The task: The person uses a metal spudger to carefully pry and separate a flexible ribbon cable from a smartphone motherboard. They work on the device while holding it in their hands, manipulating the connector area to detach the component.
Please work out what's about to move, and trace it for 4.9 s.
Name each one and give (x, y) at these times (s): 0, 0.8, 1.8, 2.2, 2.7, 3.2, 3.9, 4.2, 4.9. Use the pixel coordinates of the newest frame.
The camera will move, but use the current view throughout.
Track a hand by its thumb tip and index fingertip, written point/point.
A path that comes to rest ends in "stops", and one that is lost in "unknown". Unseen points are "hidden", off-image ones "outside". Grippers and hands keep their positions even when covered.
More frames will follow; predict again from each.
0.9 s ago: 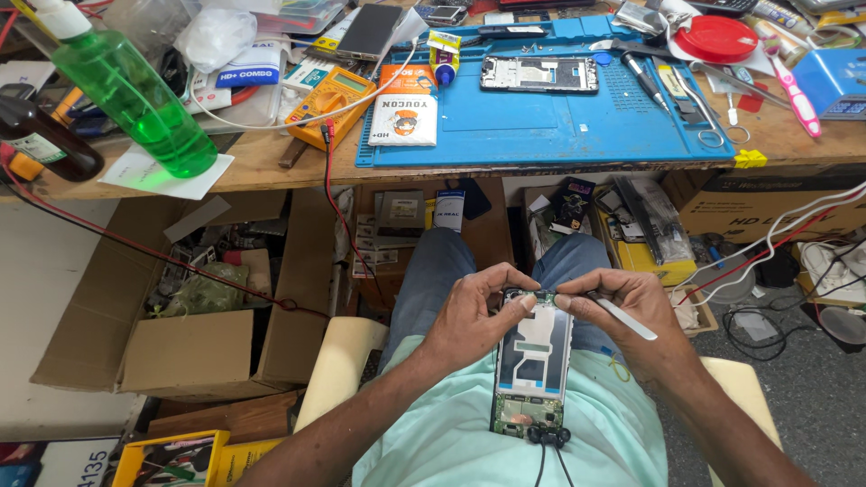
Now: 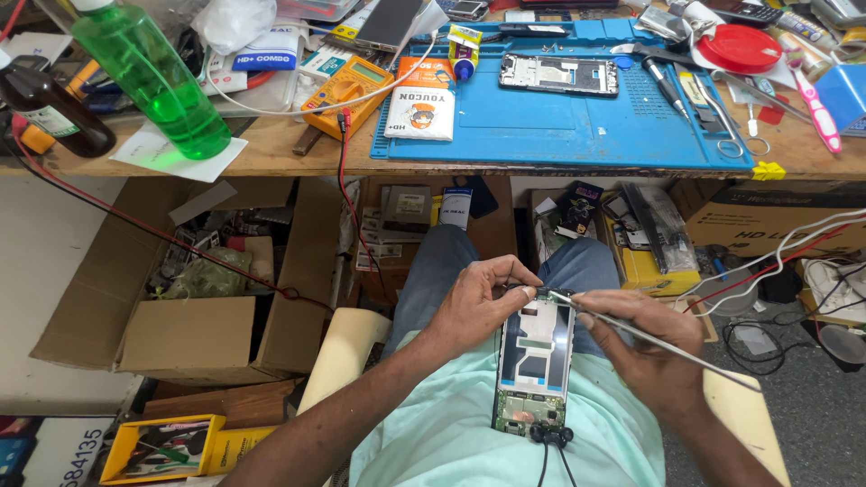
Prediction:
flat metal spudger: (652, 340) (650, 356) (656, 347) (665, 341) (661, 306) (654, 327) (652, 326) (656, 319) (643, 322)
right hand: (584, 324)/(582, 303) (573, 333)/(565, 314) (577, 328)/(573, 313) (583, 325)/(580, 314) (622, 275)/(594, 266) (581, 304)/(568, 292) (576, 303)/(562, 299) (580, 303)/(560, 294) (568, 301)/(557, 300)

